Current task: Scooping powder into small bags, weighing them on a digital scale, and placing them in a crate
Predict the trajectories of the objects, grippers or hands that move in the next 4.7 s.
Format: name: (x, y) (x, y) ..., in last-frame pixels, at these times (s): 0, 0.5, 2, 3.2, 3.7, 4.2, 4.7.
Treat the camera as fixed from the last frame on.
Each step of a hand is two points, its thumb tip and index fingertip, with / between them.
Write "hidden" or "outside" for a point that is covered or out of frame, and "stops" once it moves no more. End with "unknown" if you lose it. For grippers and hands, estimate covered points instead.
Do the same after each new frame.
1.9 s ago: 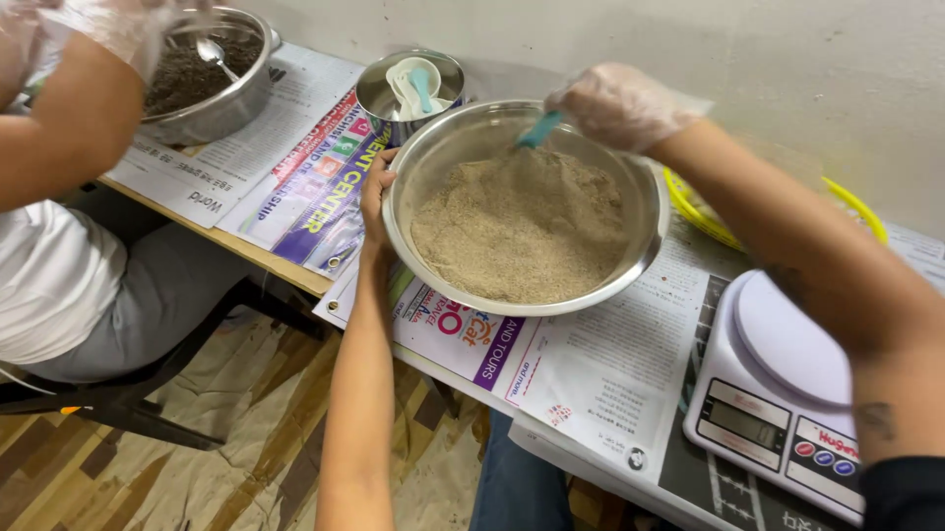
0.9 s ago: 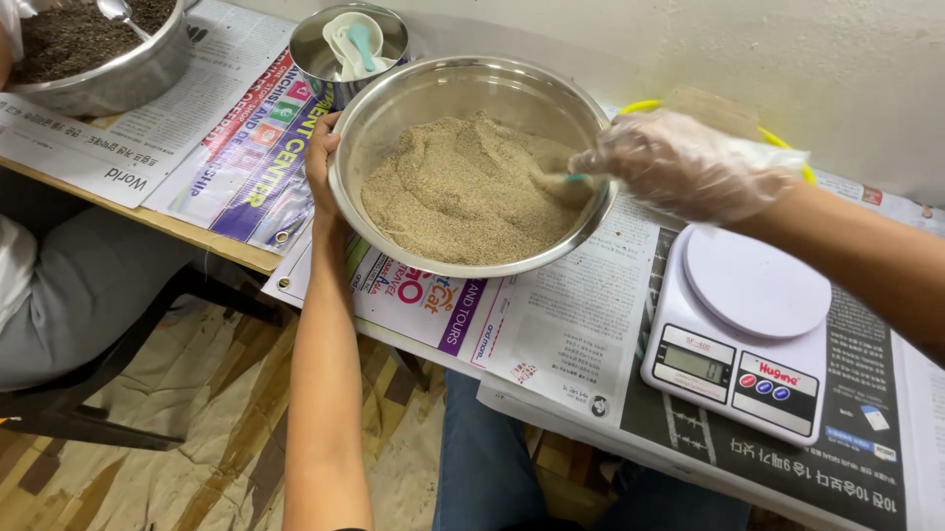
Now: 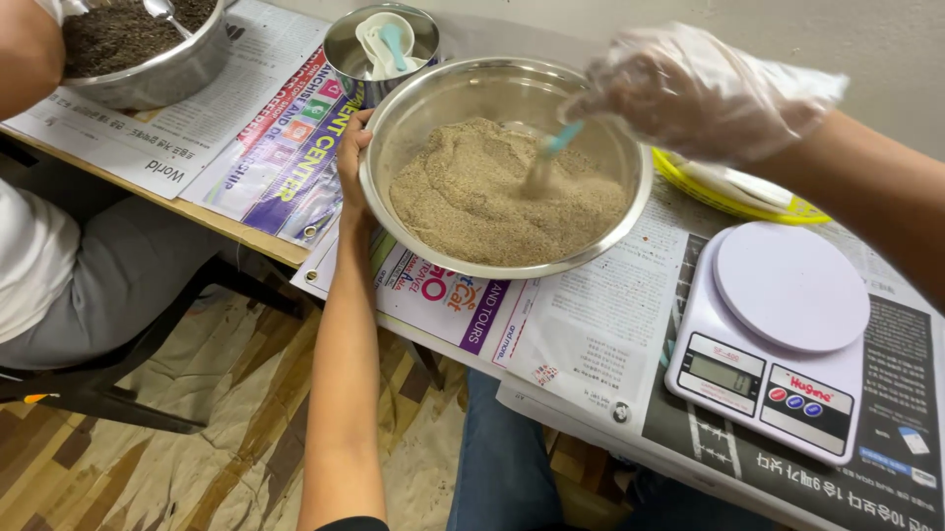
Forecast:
teal measuring spoon: (555, 148) (511, 129) (488, 138) (600, 189) (615, 203) stops
small clear plastic bag: hidden hidden hidden hidden hidden (810, 139) (870, 125)
left hand: (366, 128)/(389, 117) (371, 129)/(390, 112) (369, 130)/(388, 115) (364, 128)/(382, 115) (291, 58)/(301, 64) (808, 154)/(809, 125) (908, 92)/(916, 98)
right hand: (706, 104)/(596, 83) (513, 115)/(522, 132) (490, 113)/(473, 115) (695, 190)/(650, 159) (906, 200)/(925, 170) (933, 249)/outside (944, 249)/outside

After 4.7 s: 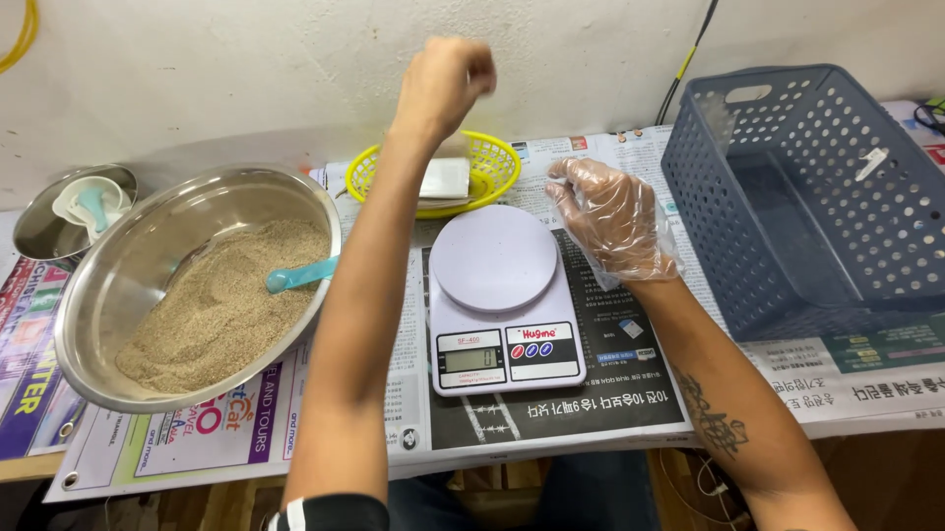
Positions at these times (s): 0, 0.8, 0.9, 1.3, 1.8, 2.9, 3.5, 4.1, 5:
small clear plastic bag: (470, 118) (492, 216) (496, 224) (480, 230) (475, 219) (471, 229) (473, 231) (489, 217) (437, 246)
left hand: (475, 86)/(482, 89) (488, 215)/(462, 176) (494, 222)/(484, 203) (441, 195)/(454, 219) (471, 211)/(471, 220) (478, 233)/(485, 212) (463, 229)/(464, 223) (490, 228)/(484, 197) (451, 244)/(424, 234)
right hand: (553, 188)/(554, 174) (521, 193)/(517, 197) (506, 207)/(507, 211) (514, 190)/(518, 195) (483, 210)/(483, 198) (469, 246)/(466, 236) (475, 244)/(461, 241) (483, 219)/(487, 218) (425, 289)/(410, 265)

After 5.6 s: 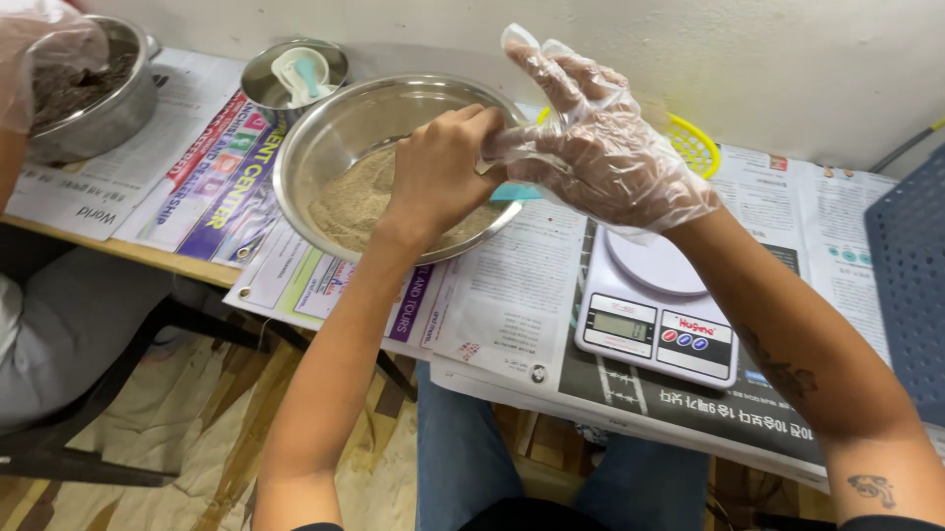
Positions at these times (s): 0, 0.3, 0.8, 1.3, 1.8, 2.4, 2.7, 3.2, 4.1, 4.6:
teal measuring spoon: (514, 192) (514, 192) (486, 182) (469, 160) (479, 141) (456, 163) (478, 147) (479, 123) (493, 91) (492, 145)
small clear plastic bag: (502, 145) (444, 137) (388, 131) (383, 133) (383, 137) (385, 139) (386, 142) (396, 144) (404, 141) (403, 149)
left hand: (525, 161)/(500, 150) (457, 145)/(436, 150) (390, 139)/(373, 128) (378, 139)/(371, 129) (388, 140)/(373, 133) (392, 144)/(376, 135) (385, 148)/(379, 139) (407, 154)/(385, 144) (407, 166)/(395, 158) (406, 176)/(394, 159)
right hand: (513, 166)/(488, 147) (495, 150)/(465, 139) (520, 174)/(514, 175) (481, 119)/(495, 137) (485, 130)/(487, 128) (459, 135)/(453, 146) (504, 110)/(494, 124) (519, 101)/(501, 107) (519, 66)/(498, 75) (504, 114)/(497, 131)

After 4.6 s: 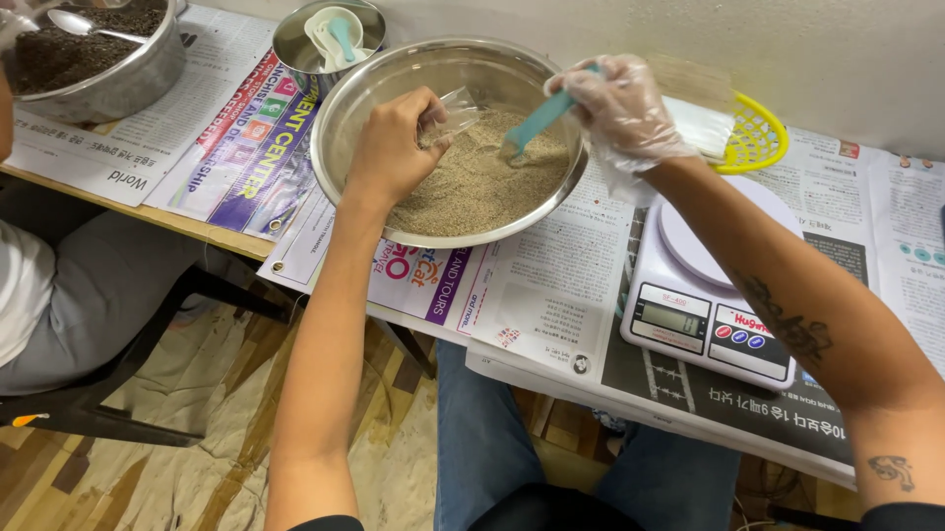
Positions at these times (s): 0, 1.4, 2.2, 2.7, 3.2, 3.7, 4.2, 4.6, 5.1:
teal measuring spoon: (543, 115) (471, 117) (513, 192) (528, 205) stops
small clear plastic bag: (449, 117) (441, 127) (408, 110) (678, 134) (832, 175) (790, 186) (788, 194) (781, 204) (799, 202)
left hand: (450, 146)/(439, 127) (458, 141)/(442, 132) (401, 72)/(450, 83) (718, 93)/(743, 125) (827, 180)/(828, 120) (776, 183)/(771, 181) (767, 193)/(769, 167) (763, 208)/(763, 201) (778, 214)/(775, 205)
right hand: (563, 80)/(554, 99) (507, 107)/(475, 96) (520, 196)/(529, 196) (674, 171)/(671, 138) (831, 184)/(839, 179) (807, 185)/(812, 177) (801, 194)/(810, 187) (792, 202)/(800, 198) (780, 218)/(793, 203)

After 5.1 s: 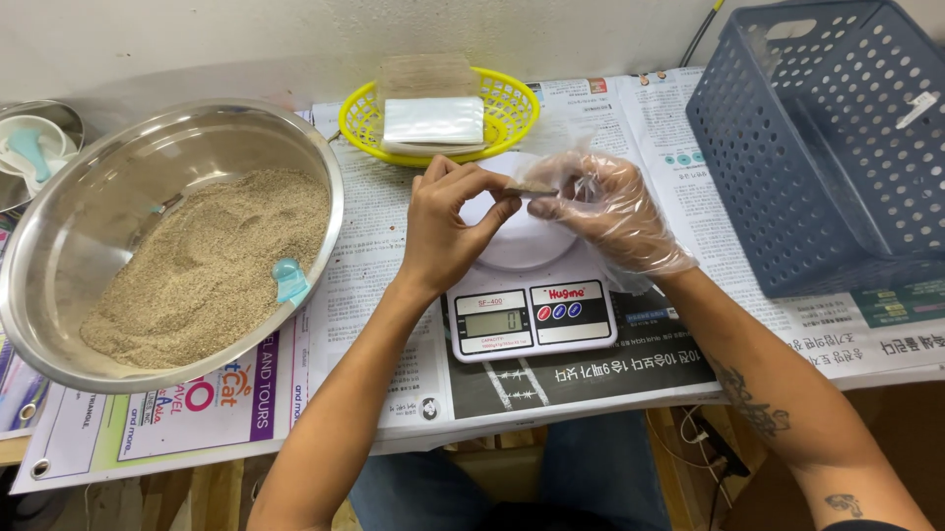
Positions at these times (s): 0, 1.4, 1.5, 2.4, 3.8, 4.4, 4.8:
small clear plastic bag: (530, 183) (520, 199) (521, 205) (510, 208) (516, 210) (486, 209) (253, 195)
left hand: (522, 199)/(516, 192) (507, 199)/(497, 157) (507, 204)/(496, 158) (456, 163)/(443, 140) (490, 188)/(475, 207) (528, 235)/(504, 175) (327, 221)/(309, 166)
right hand: (524, 203)/(533, 182) (537, 198)/(544, 156) (539, 197)/(547, 149) (610, 123)/(609, 124) (542, 185)/(542, 169) (498, 193)/(501, 174) (313, 178)/(309, 145)

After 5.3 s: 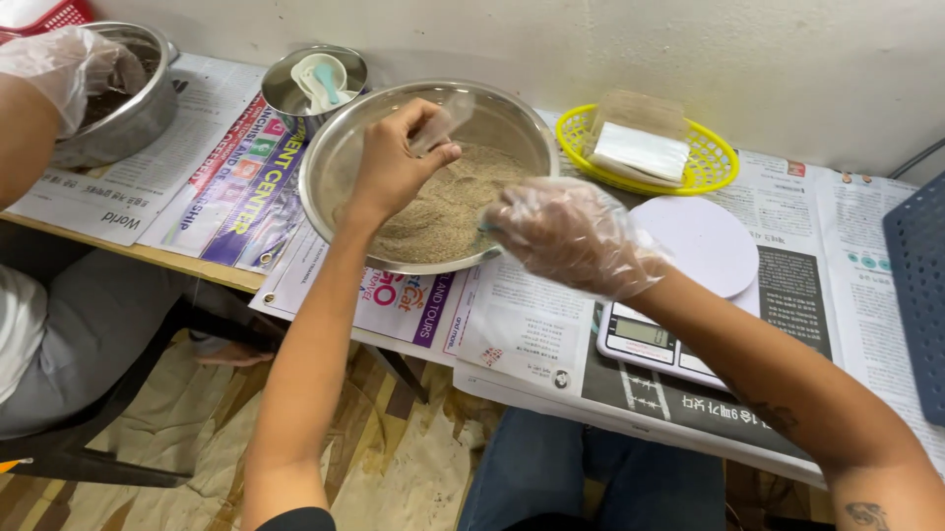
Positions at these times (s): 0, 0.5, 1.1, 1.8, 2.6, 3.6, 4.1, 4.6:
teal measuring spoon: (489, 223) (528, 200) (519, 123) (462, 163) (467, 166) (524, 166) (507, 220) (507, 220)
small clear plastic bag: (442, 124) (446, 130) (451, 140) (454, 153) (462, 155) (390, 109) (436, 120) (646, 110)
left hand: (464, 154)/(451, 131) (469, 156)/(448, 128) (477, 174)/(461, 135) (474, 173)/(479, 145) (481, 187)/(476, 163) (420, 132)/(410, 120) (449, 115)/(479, 124) (655, 139)/(629, 100)
right hand: (494, 221)/(504, 227) (606, 174)/(572, 188) (606, 91)/(574, 102) (490, 210)/(496, 149) (513, 137)/(481, 143) (570, 123)/(582, 149) (536, 182)/(527, 184) (657, 152)/(666, 149)

